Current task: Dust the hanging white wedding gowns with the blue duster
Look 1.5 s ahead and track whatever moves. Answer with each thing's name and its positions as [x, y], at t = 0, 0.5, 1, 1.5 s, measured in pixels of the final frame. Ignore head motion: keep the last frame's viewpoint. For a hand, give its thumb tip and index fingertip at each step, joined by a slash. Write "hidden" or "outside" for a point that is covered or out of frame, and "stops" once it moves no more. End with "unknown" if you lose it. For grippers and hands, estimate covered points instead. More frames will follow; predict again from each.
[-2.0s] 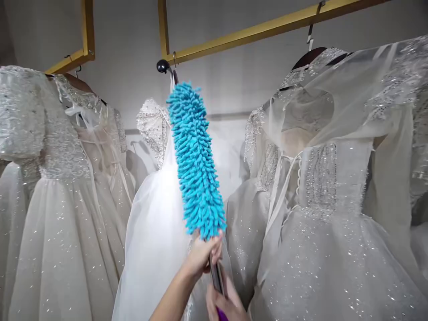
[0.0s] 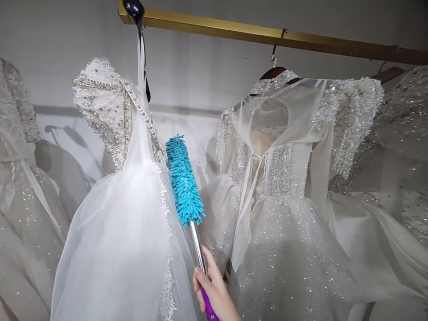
blue duster with purple handle: [189, 205] [191, 202] [191, 183] [180, 183]
right hand: [199, 264]/[199, 246] [199, 259]/[200, 243] [197, 234]/[197, 219] [192, 243]/[187, 220]

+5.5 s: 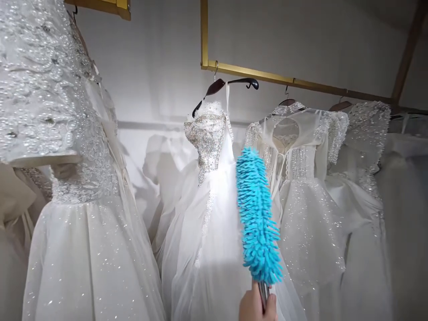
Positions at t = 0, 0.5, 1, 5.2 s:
blue duster with purple handle: [259, 232] [137, 202] [150, 217] [54, 228]
left hand: [274, 295]/[273, 292] [151, 239]/[155, 235] [160, 232]/[162, 232] [54, 242]/[60, 253]

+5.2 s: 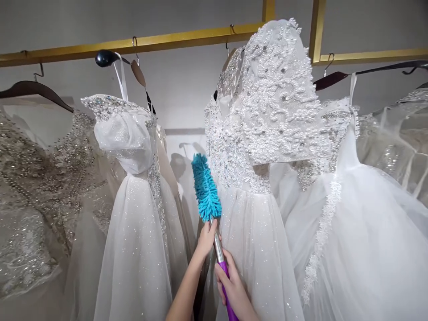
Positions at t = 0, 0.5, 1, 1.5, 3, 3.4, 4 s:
blue duster with purple handle: [210, 208] [237, 174] [191, 217] [173, 248] [125, 264] [110, 255] [93, 232]
left hand: [218, 218]/[216, 227] [234, 242]/[235, 258] [185, 264]/[193, 264] [178, 269]/[186, 270] outside outside/[120, 311] [80, 258]/[93, 263]
right hand: [218, 262]/[218, 249] [223, 297]/[234, 275] outside/[184, 300] outside/[173, 317] unknown

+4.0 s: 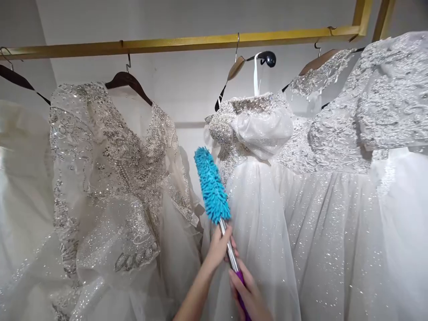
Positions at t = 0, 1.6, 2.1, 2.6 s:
blue duster with purple handle: [217, 207] [284, 186] [255, 170] [179, 189]
left hand: [233, 225]/[231, 231] [302, 266]/[304, 276] [276, 260]/[276, 257] [186, 205]/[187, 210]

